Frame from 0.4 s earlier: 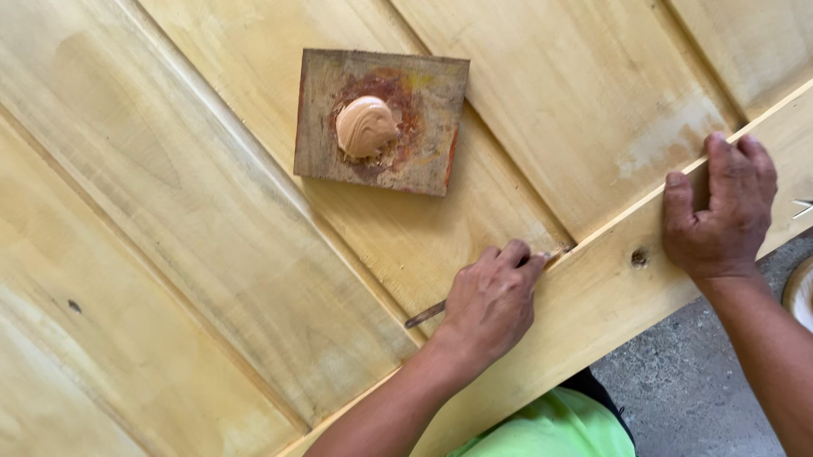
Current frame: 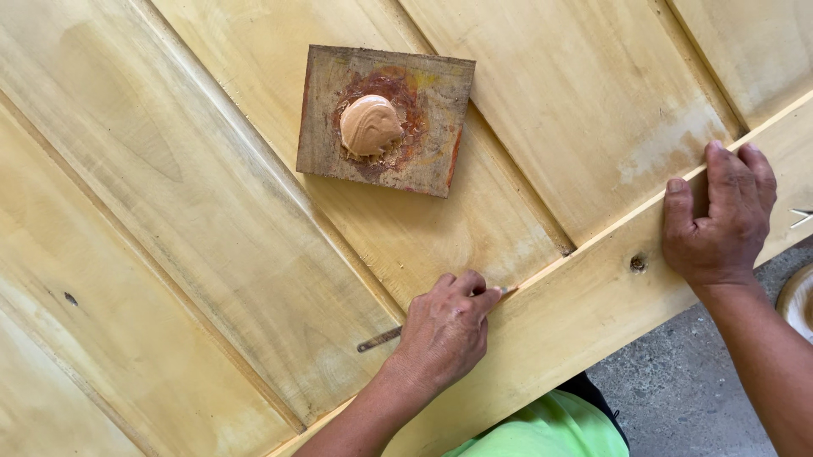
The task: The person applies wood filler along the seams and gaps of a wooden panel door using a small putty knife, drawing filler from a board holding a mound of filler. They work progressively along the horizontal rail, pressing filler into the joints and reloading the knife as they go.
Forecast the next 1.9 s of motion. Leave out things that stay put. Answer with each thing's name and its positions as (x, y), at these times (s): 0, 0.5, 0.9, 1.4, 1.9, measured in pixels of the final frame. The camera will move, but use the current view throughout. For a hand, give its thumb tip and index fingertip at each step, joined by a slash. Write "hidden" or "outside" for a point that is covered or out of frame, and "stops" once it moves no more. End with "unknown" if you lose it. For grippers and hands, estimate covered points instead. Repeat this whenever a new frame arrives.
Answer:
thin metal putty knife: (437, 319) (484, 293) (421, 335) (472, 300) (460, 319)
left hand: (487, 306)/(505, 291) (520, 295)/(532, 275) (468, 323)/(485, 300) (516, 297)/(526, 285) (438, 318)/(441, 293)
right hand: (672, 172)/(713, 133) (677, 177)/(712, 137) (677, 174)/(710, 133) (677, 172)/(714, 131) (471, 334)/(469, 290)

